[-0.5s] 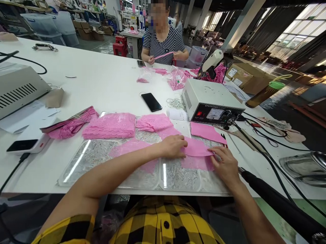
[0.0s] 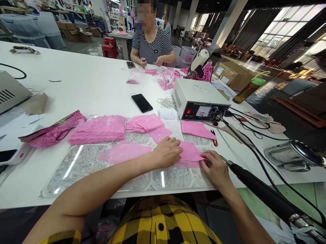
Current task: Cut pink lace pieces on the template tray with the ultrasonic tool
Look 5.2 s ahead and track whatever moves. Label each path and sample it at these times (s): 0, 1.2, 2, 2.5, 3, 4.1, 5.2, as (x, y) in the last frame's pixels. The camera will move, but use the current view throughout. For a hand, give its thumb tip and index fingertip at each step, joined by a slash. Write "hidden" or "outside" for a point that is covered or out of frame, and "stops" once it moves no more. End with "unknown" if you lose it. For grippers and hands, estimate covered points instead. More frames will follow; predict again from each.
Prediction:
pink mesh fabric piece: (190, 152) (186, 158) (186, 157) (185, 161) (188, 162) (180, 168) (171, 170)
pink mesh fabric piece: hidden hidden hidden hidden hidden (181, 158) (143, 159)
left hand: (179, 154)/(177, 153) (168, 158)/(167, 160) (167, 157)/(167, 161) (167, 167)/(164, 173) (167, 165)/(164, 171) (165, 156)/(168, 161) (138, 172)/(135, 181)
right hand: (203, 158)/(201, 156) (205, 170)/(203, 168) (206, 170)/(203, 168) (209, 170)/(204, 167) (212, 171)/(207, 169) (195, 164)/(192, 161) (147, 141)/(141, 144)

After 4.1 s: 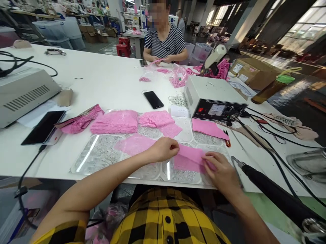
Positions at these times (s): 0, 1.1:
pink mesh fabric piece: (190, 162) (181, 162)
pink mesh fabric piece: (191, 153) (154, 150)
left hand: (175, 150)/(177, 154) (149, 162)/(146, 169)
right hand: (205, 160)/(201, 158) (159, 134)/(152, 137)

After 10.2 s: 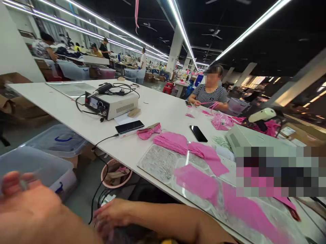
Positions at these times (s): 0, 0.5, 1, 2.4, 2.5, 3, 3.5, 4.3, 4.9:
pink mesh fabric piece: (250, 213) (250, 213) (250, 213) (246, 208) (248, 210) (245, 210) (245, 211) (243, 210) (244, 213)
right hand: (95, 216)/(98, 211) (227, 228)/(216, 220) (225, 199)/(223, 193) outside/(300, 243) outside/(300, 243) (303, 240)/(297, 241) (305, 239)/(299, 242) (302, 235)/(297, 237) outside

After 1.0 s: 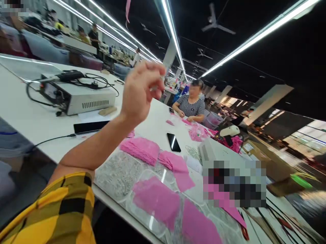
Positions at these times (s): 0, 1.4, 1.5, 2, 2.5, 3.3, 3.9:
left hand: (152, 78)/(157, 76) (193, 231)/(206, 226) (193, 231)/(206, 225) (195, 232)/(206, 224) (195, 232)/(205, 224) (197, 231)/(204, 222) outside/(225, 243)
right hand: (182, 220)/(182, 213) outside outside outside outside outside outside

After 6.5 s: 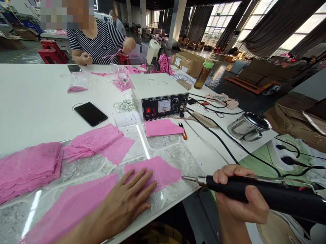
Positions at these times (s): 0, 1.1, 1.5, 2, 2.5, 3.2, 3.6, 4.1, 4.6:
black handheld ultrasonic cutting tool: (252, 191) (211, 192) (174, 213) (168, 216) (172, 215) (160, 224) (156, 222) (136, 231) (133, 241)
left hand: (149, 203)/(158, 183) (111, 196)/(127, 190) (115, 205)/(131, 199) (114, 212)/(131, 209) (114, 216)/(131, 214) (116, 216)/(131, 214) (98, 213)/(114, 207) (73, 233)/(92, 211) (86, 235)/(107, 222)
right hand: (249, 186)/(237, 176) (230, 191)/(217, 178) (181, 208)/(173, 194) (175, 215)/(168, 200) (177, 216)/(172, 201) (163, 226)/(161, 212) (168, 223)/(162, 206) (143, 228)/(136, 210) (142, 240)/(132, 220)

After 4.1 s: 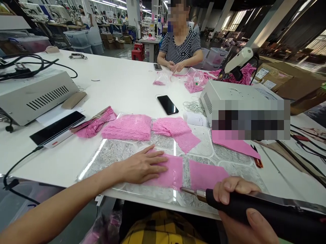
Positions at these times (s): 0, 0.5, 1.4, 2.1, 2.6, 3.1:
black handheld ultrasonic cutting tool: (255, 209) (256, 214) (260, 214) (254, 211) (248, 207) (243, 207)
left hand: (158, 176)/(167, 171) (168, 183)/(177, 185) (163, 179)/(174, 183) (162, 177)/(171, 185) (163, 179)/(170, 188) (163, 179)/(170, 189)
right hand: (253, 211)/(240, 194) (257, 219)/(241, 198) (258, 218)/(243, 197) (255, 215)/(240, 195) (255, 212)/(241, 194) (249, 212)/(237, 198)

